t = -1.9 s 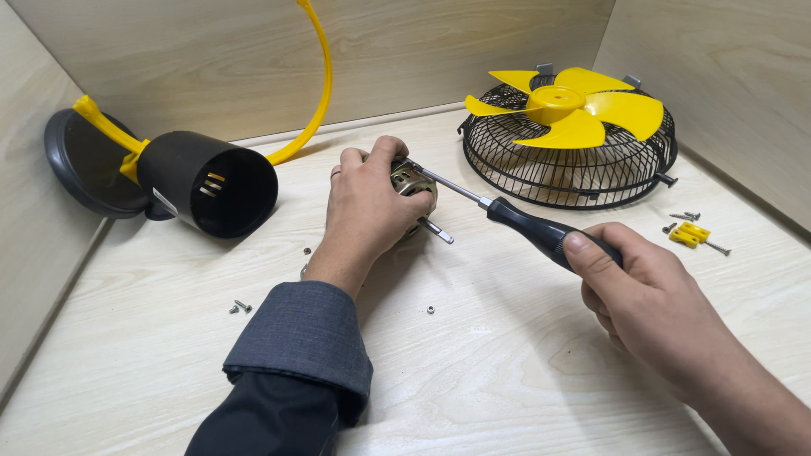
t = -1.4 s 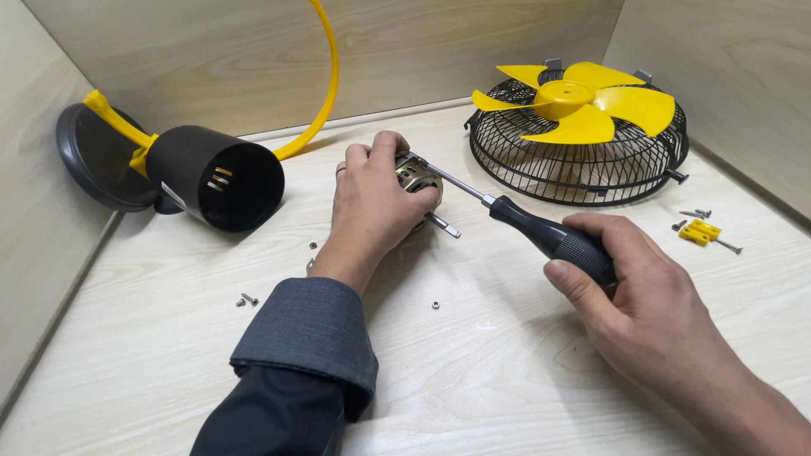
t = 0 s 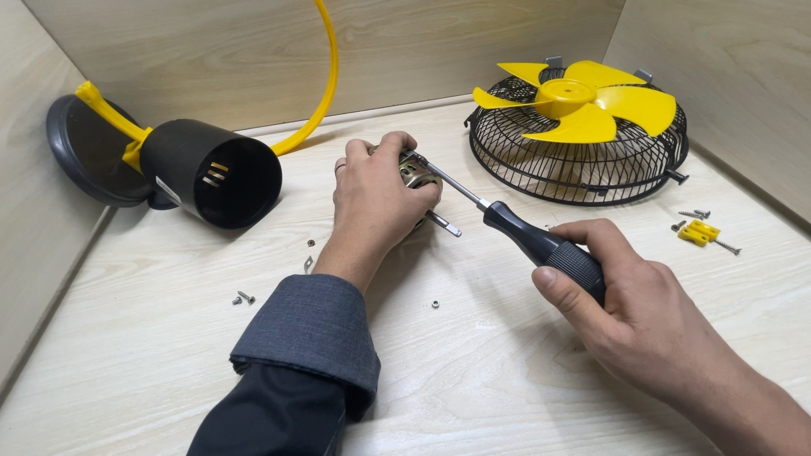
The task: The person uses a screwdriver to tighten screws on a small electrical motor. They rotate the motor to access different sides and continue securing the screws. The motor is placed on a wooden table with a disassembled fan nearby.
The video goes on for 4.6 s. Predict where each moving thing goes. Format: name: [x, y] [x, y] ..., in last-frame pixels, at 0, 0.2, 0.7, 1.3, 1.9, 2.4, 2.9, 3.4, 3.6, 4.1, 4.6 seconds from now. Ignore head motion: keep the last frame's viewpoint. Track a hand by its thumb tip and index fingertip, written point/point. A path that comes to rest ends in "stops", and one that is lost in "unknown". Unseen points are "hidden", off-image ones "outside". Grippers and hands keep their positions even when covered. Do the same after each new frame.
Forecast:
black-handled screwdriver: [512, 224] [516, 220] [518, 228] [517, 225] [509, 237] [515, 229] [503, 238] stops
right hand: [536, 269]/[559, 254] [546, 260]/[562, 245] [546, 282]/[559, 244] [547, 263]/[542, 247] [525, 272]/[530, 259] [542, 259]/[537, 252] [517, 261]/[519, 261] [554, 243]/[522, 266] [531, 264]/[530, 259] [518, 283]/[530, 259] [522, 268]/[525, 258]

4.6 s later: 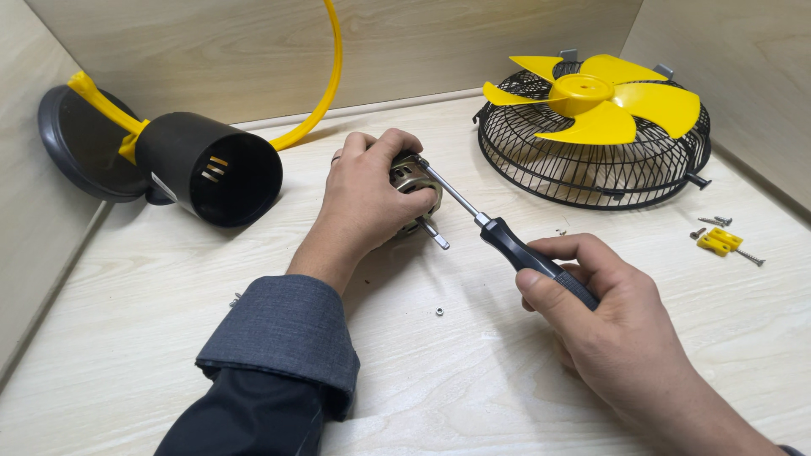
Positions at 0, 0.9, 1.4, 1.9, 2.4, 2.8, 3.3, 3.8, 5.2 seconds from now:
left hand: [433, 198]/[419, 153] [430, 197]/[407, 142] [429, 204]/[410, 150] [430, 202]/[408, 150] [430, 201]/[406, 149] [428, 203]/[408, 147] [428, 204]/[410, 153] [424, 205]/[410, 152] [429, 199]/[411, 146]
right hand: [526, 275]/[530, 263] [543, 254]/[533, 255] [522, 268]/[526, 261] [524, 265]/[530, 259] [508, 281]/[525, 247] [511, 275]/[527, 245] [520, 268]/[527, 249] [533, 257]/[521, 254] [540, 246]/[533, 259]

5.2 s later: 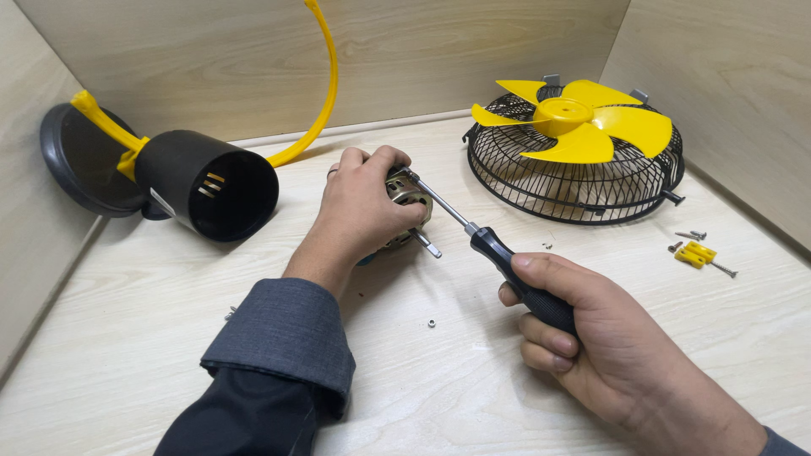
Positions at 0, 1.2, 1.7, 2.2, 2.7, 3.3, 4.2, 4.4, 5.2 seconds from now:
black-handled screwdriver: [493, 250] [497, 255] [496, 277] [496, 277] [496, 277] [496, 277] [494, 257] [487, 257] [483, 265]
small metal electric motor: [395, 209] [388, 215] [377, 226] [377, 226] [377, 226] [377, 226] [393, 215] [389, 217] [397, 216]
left hand: [422, 216]/[405, 167] [366, 186]/[335, 165] [235, 263]/[236, 237] [199, 340]/[217, 294] [234, 326]/[240, 315] [252, 289]/[253, 273] [370, 206]/[356, 201] [369, 206]/[357, 199] [395, 224]/[361, 194]
right hand: [526, 260]/[520, 273] [493, 281]/[501, 249] [410, 338]/[409, 327] [399, 358]/[399, 346] [432, 332]/[436, 327] [466, 309]/[463, 304] [504, 303]/[509, 263] [496, 297]/[496, 278] [430, 341]/[425, 338]

